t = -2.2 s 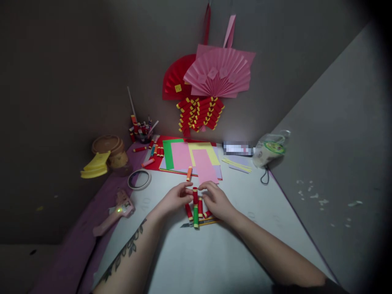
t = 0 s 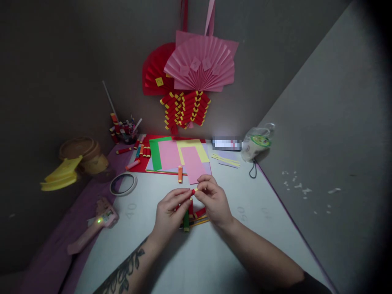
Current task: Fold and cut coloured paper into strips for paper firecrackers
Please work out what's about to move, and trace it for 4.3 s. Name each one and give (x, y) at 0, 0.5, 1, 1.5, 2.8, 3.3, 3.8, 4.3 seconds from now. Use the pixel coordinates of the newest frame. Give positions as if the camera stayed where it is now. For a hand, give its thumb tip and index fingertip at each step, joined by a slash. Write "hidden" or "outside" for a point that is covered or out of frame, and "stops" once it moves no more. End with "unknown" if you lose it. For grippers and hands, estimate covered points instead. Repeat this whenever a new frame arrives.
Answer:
red paper tube with yellow ends: (190, 194) (189, 189) (196, 213) stops
orange paper tube with yellow ends: (180, 174) (180, 174) (180, 174) (180, 173) (178, 180) (181, 178) (177, 182) (176, 185)
left hand: (188, 200)/(192, 192) (184, 193)/(184, 189) (181, 194)/(180, 187) (175, 191)/(175, 185) (177, 187)/(178, 185) (166, 186)/(170, 182) (166, 182)/(165, 184) (169, 184)/(166, 188)
right hand: (194, 191)/(197, 194) (197, 185)/(194, 188) (198, 200)/(202, 204) (178, 177)/(173, 167) (182, 178)/(188, 177) (188, 173)/(190, 175) (187, 184)/(187, 185) (186, 187)/(182, 190)

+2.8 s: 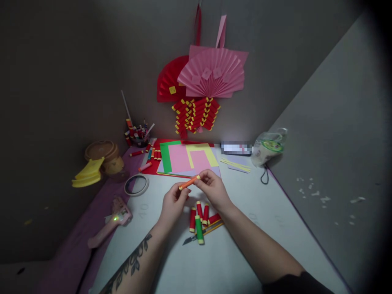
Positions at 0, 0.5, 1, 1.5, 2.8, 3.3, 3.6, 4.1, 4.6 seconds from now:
orange paper tube with yellow ends: (189, 182) (192, 180) (189, 184) (188, 187) (189, 182) (182, 218) (183, 223) stops
left hand: (189, 188)/(189, 186) (179, 187)/(182, 183) (178, 184)/(178, 185) (182, 186)/(178, 190) (180, 185)/(180, 185) (178, 184)/(177, 185) (182, 187)/(182, 187) (172, 182)/(172, 184) (166, 182)/(166, 183)
right hand: (194, 180)/(200, 180) (200, 175)/(201, 177) (199, 186)/(199, 187) (198, 189)/(194, 191) (198, 179)/(198, 181) (186, 205)/(190, 208) (175, 179)/(176, 178) (154, 163)/(145, 152) (154, 166)/(149, 161)

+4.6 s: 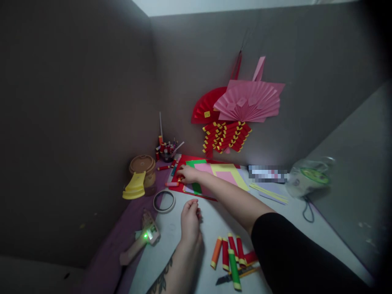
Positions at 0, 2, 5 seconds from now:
left hand: (199, 202)/(197, 203) (217, 212)/(216, 206) (230, 220)/(232, 215)
right hand: (181, 181)/(176, 176) (163, 170)/(166, 170) (162, 137)/(163, 135)

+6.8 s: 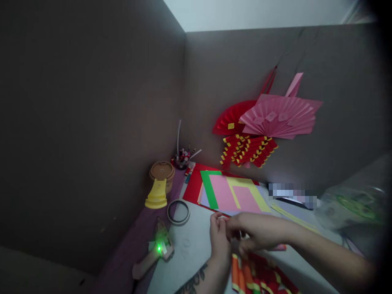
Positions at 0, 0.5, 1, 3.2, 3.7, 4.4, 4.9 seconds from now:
orange paper tube with yellow ends: hidden hidden hidden hidden (185, 173) (252, 286) (252, 286)
right hand: (240, 251)/(233, 243) (173, 155)/(171, 155) (193, 166)/(192, 166) unknown

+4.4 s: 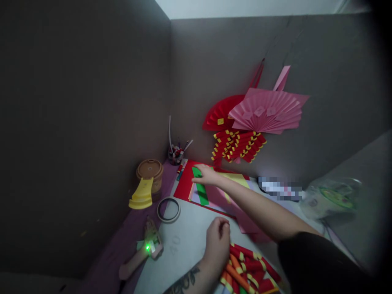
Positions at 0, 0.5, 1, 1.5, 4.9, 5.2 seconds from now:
brown lidded cup with yellow tag: (150, 176) (150, 176) (150, 176) (150, 176) (172, 153) (171, 150)
red paper tube with yellow ends: hidden (181, 167) (186, 164) (213, 164) hidden hidden
left hand: (228, 224)/(230, 227) (238, 237)/(242, 238) (233, 239)/(238, 240) (231, 235)/(237, 234) (180, 165)/(166, 165) (182, 159)/(171, 158)
right hand: (194, 181)/(194, 167) (175, 174)/(182, 164) (181, 171)/(184, 162) (208, 174)/(212, 155) (324, 213)/(349, 218) (327, 230)/(342, 228)

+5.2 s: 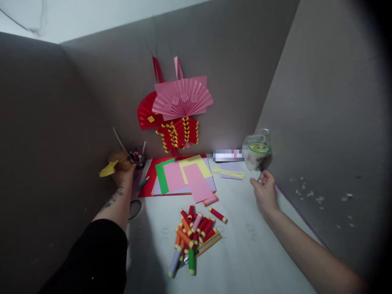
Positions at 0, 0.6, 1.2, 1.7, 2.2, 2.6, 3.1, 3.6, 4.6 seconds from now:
yellow utility knife: (205, 247) (205, 247) (205, 247) (205, 247) (197, 247) (196, 244) (239, 201) (225, 208) (225, 208)
left hand: (135, 165)/(126, 169) (137, 173)/(124, 172) (177, 199)/(171, 188) (182, 209)/(183, 203) (180, 261)/(178, 240) (177, 228)/(176, 222) (175, 225)/(174, 220) (172, 219)/(171, 214) (165, 217)/(167, 212)

